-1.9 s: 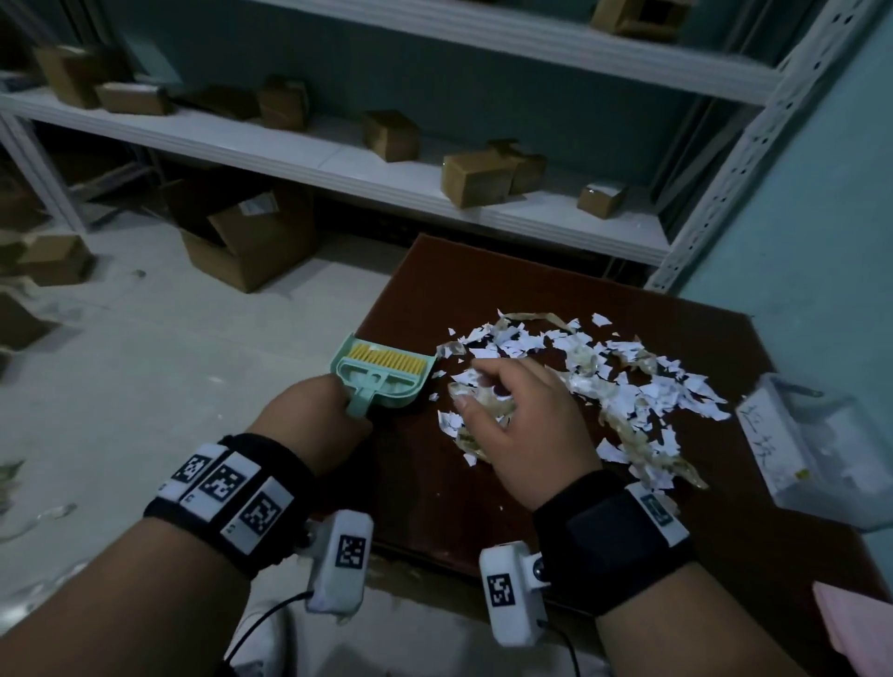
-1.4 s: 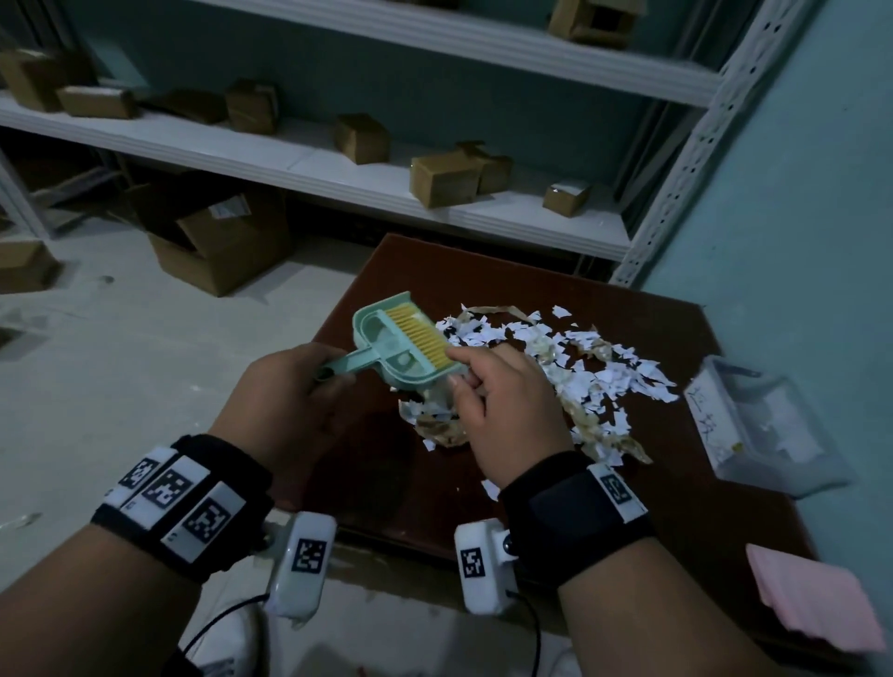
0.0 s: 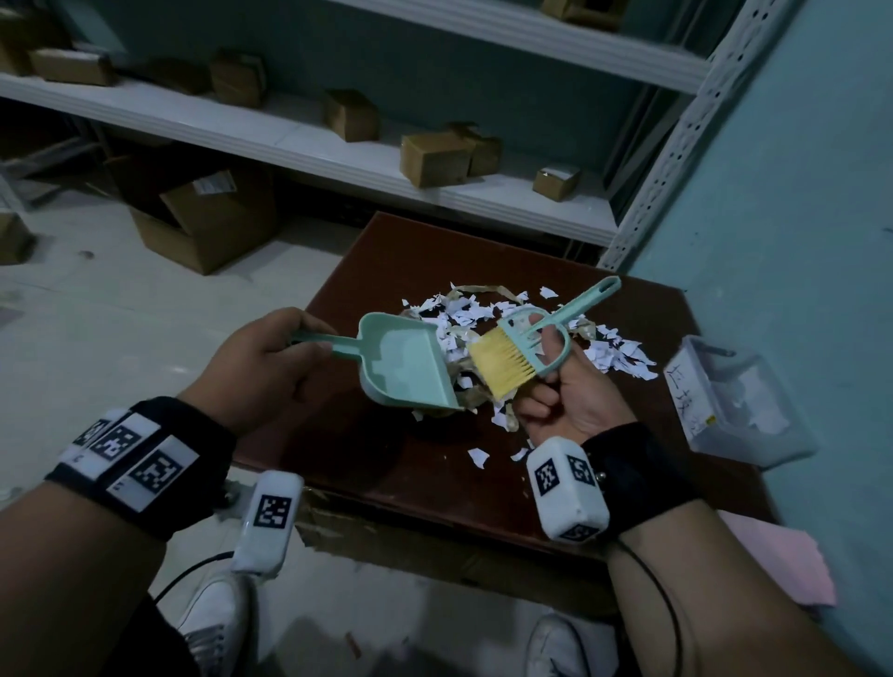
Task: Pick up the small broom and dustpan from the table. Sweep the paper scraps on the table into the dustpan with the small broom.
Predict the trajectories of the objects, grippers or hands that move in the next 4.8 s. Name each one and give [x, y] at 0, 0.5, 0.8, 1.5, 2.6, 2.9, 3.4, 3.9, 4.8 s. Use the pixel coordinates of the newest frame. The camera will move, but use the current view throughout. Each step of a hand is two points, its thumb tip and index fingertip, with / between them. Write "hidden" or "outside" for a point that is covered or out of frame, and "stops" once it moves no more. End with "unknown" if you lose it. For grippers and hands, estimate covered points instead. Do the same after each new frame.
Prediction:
mint green dustpan: [402, 360] [416, 378] [410, 379] [316, 353] [367, 377] [381, 377] [431, 386] [426, 398] [479, 421]
small green broom with yellow bristles: [525, 342] [477, 367] [465, 370] [453, 345] [548, 324] [528, 330] [486, 368] [565, 361] [545, 410]
pile of paper scraps: [474, 328] [474, 328] [474, 328] [474, 328] [474, 328] [476, 338] [465, 339] [482, 354] [492, 406]
left hand: [322, 341]/[331, 341] [347, 354]/[357, 353] [343, 353]/[355, 352] [229, 311]/[234, 328] [321, 333]/[305, 345] [335, 337]/[320, 347] [386, 353]/[372, 365] [382, 358]/[369, 376] [437, 383]/[426, 397]
right hand: [542, 328]/[522, 319] [487, 366]/[472, 354] [507, 363]/[482, 368] [509, 333]/[495, 336] [543, 319]/[545, 337] [528, 321]/[528, 341] [488, 318]/[487, 339] [586, 294]/[578, 318] [569, 344]/[568, 371]

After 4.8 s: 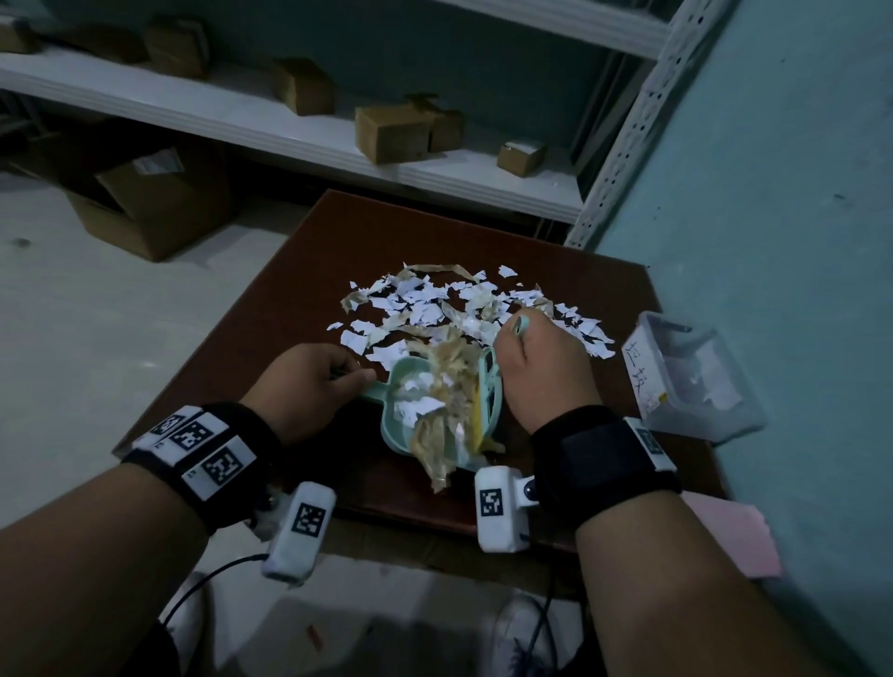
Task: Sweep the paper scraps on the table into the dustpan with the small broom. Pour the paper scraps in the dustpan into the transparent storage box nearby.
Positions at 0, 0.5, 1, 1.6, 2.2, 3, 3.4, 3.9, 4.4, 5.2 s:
mint green dustpan: [421, 408] [459, 369] [605, 324] [678, 326] [688, 314] [487, 325] [386, 362] [403, 361] [417, 367] [576, 313]
small green broom with yellow bristles: [487, 394] [548, 361] [719, 321] [792, 341] [777, 348] [633, 328] [585, 329] [511, 316] [458, 331] [707, 280]
pile of paper scraps: [444, 391] [464, 366] [560, 333] [613, 355] [488, 330] [488, 330] [488, 330] [463, 336] [424, 349] [542, 301]
left hand: [375, 369]/[365, 385] [400, 337]/[391, 360] [562, 278]/[542, 302] [665, 277]/[647, 294] [689, 254]/[668, 267] [432, 283]/[422, 312] [331, 322]/[323, 343] [357, 327]/[352, 343] [370, 329]/[365, 354] [513, 273]/[502, 305]
right hand: [509, 324]/[508, 352] [584, 294]/[576, 317] [806, 279]/[781, 288] [839, 320]/[814, 322] [832, 324]/[806, 328] [699, 299]/[676, 318] [609, 299]/[604, 313] [518, 306]/[525, 317] [475, 298]/[477, 325] [807, 252]/[774, 265]

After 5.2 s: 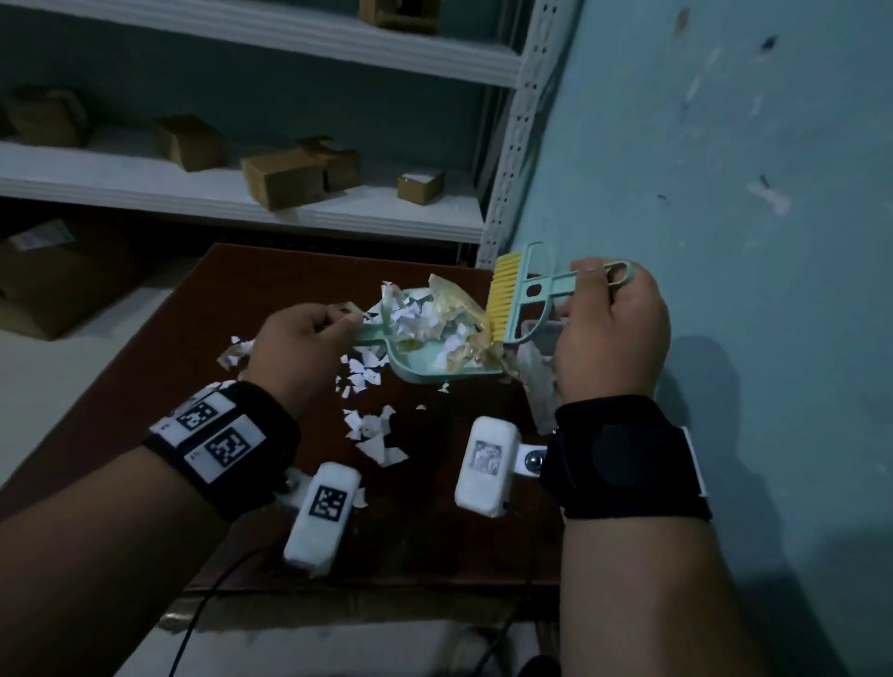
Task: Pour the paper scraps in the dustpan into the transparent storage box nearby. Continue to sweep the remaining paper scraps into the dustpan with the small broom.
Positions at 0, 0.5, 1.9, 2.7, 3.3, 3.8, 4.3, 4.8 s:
mint green dustpan: [430, 339] [538, 330] [473, 336] [427, 352] [397, 342] [404, 357] [420, 383] [472, 386]
small green broom with yellow bristles: [525, 293] [641, 308] [612, 328] [529, 291] [502, 290] [491, 339] [517, 310] [575, 324]
pile of paper scraps: [440, 324] [538, 336] [257, 344] stops
left hand: [357, 310]/[355, 342] [502, 280]/[490, 301] [423, 296]/[421, 318] [375, 316]/[374, 342] [339, 312]/[344, 340] [349, 326]/[351, 353] [376, 344]/[375, 368] [432, 349]/[430, 371]
right hand: [597, 256]/[576, 271] [704, 287]/[679, 292] [675, 307]/[655, 327] [549, 265]/[546, 272] [518, 253]/[522, 266] [506, 284]/[514, 306] [537, 261]/[546, 284] [596, 275]/[604, 306]

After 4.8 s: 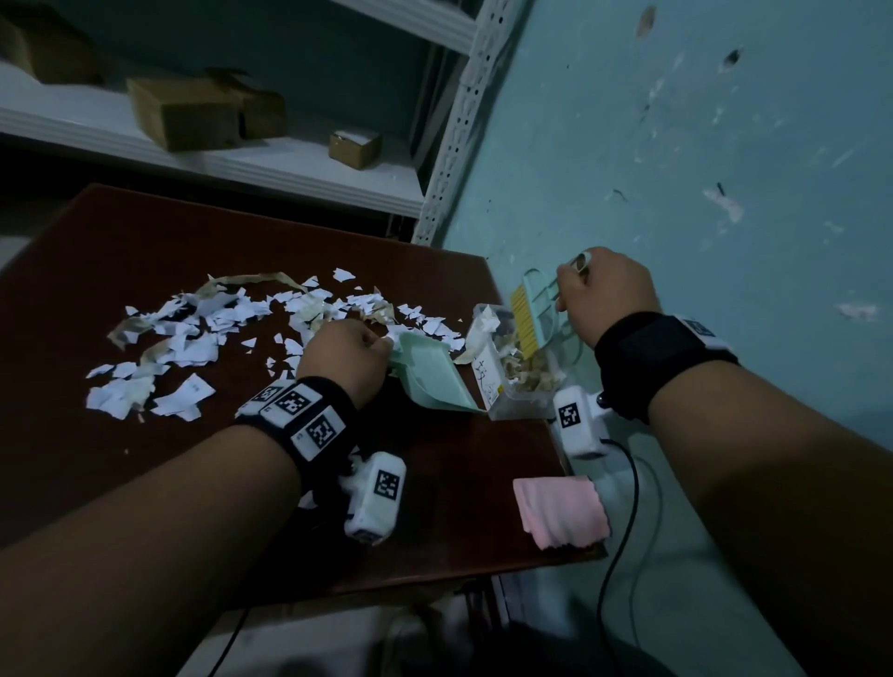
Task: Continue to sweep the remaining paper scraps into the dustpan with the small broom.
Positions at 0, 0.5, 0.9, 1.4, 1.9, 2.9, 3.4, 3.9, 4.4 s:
mint green dustpan: [431, 373] [453, 356] [414, 370] [286, 368] [247, 356] [127, 405] [107, 467] [211, 430] [234, 421]
small green broom with yellow bristles: [537, 313] [541, 305] [518, 292] [448, 310] [399, 307] [347, 364] [400, 399] [321, 401] [290, 369]
pile of paper scraps: [244, 321] [244, 321] [244, 321] [244, 321] [330, 336] [257, 385] [251, 381] [267, 396] [257, 414]
left hand: [389, 332]/[385, 356] [404, 315]/[400, 337] [363, 324]/[358, 351] [205, 330]/[201, 366] [167, 316]/[167, 348] outside [2, 411]/outside [132, 393]/[117, 420] [145, 388]/[139, 416]
right hand: [563, 264]/[565, 296] [578, 260]/[575, 287] [565, 249]/[554, 276] [452, 269]/[466, 285] [398, 259]/[417, 282] [372, 314]/[388, 352] [418, 335]/[431, 361] [326, 322]/[344, 360] [312, 292]/[336, 335]

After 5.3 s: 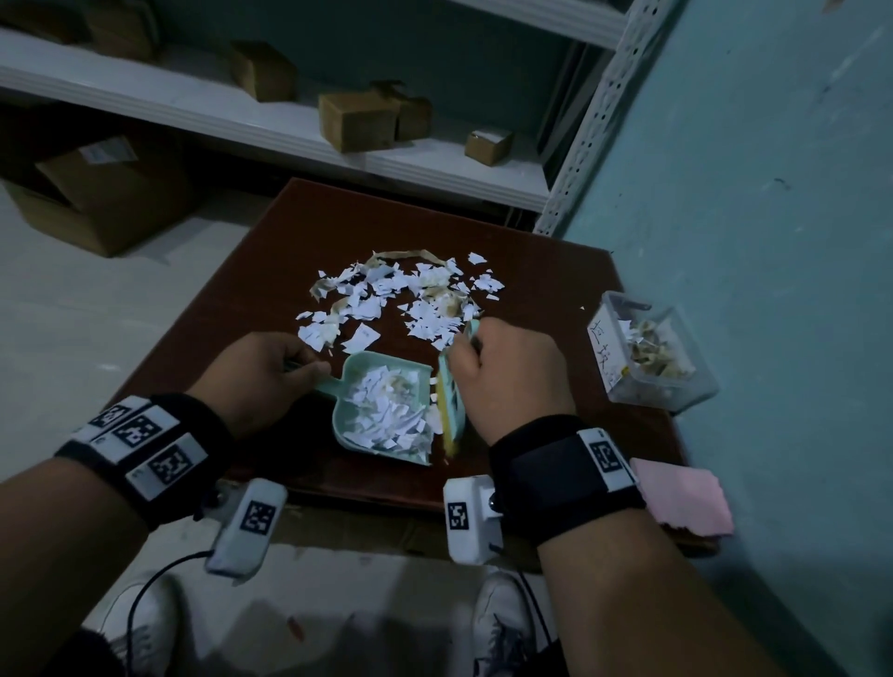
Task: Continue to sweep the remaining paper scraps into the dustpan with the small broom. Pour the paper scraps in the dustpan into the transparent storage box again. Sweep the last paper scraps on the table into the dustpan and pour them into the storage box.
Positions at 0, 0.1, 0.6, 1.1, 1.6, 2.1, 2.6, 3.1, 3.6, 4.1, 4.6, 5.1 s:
mint green dustpan: [382, 406] [387, 405] [443, 364] [607, 285] [649, 288] [647, 252] [429, 273] [248, 326] [243, 336] [266, 338] [269, 348] [291, 350]
small green broom with yellow bristles: [449, 398] [440, 395] [572, 310] [769, 274] [785, 284] [759, 275] [580, 266] [431, 305] [379, 269] [297, 306] [432, 292] [391, 303]
pile of paper scraps: [391, 409] [391, 409] [421, 367] [554, 291] [599, 331] [387, 312] [387, 312] [387, 312] [361, 310] [318, 350] [300, 366] [316, 366]
left hand: [330, 364]/[321, 377] [335, 363]/[326, 376] [377, 329]/[372, 350] [563, 234]/[550, 255] [651, 228]/[623, 238] [636, 189]/[611, 208] [360, 228]/[353, 258] [158, 287]/[159, 318] [172, 302]/[165, 326] [200, 313]/[197, 335] [198, 314]/[195, 340] [225, 322]/[221, 348]
right hand: [463, 328]/[482, 365] [454, 324]/[478, 362] [641, 247]/[628, 286] [863, 259]/[811, 296] [860, 265]/[822, 309] [847, 263]/[795, 295] [666, 231]/[633, 266] [465, 245]/[471, 287] [390, 245]/[404, 268] [304, 270]/[333, 299] [447, 242]/[463, 270] [401, 268]/[419, 298]

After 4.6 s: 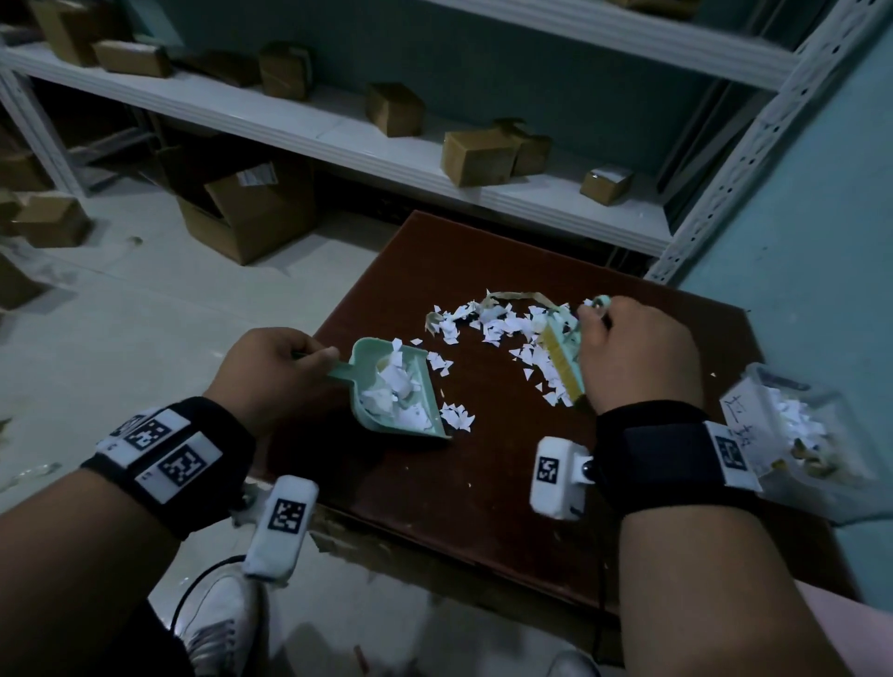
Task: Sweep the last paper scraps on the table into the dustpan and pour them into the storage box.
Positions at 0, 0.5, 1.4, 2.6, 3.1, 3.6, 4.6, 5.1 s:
mint green dustpan: [392, 387] [412, 391] [400, 407] [396, 389] [373, 418] [407, 419] [793, 382] [831, 373]
small green broom with yellow bristles: [564, 352] [519, 358] [514, 405] [445, 358] [482, 429] [512, 381] outside outside
pile of paper scraps: [396, 391] [411, 393] [404, 405] [399, 390] [380, 414] [410, 416] [687, 363] [725, 408]
left hand: [335, 346]/[329, 371] [357, 356]/[351, 382] [346, 364]/[340, 385] [338, 355]/[335, 380] [320, 368]/[312, 388] [347, 374]/[341, 395] [758, 313]/[736, 334] [858, 301]/[819, 306]
right hand: [590, 302]/[601, 332] [534, 324]/[550, 357] [532, 333]/[549, 374] [464, 310]/[476, 346] [490, 349]/[508, 384] [562, 307]/[561, 350] outside outside

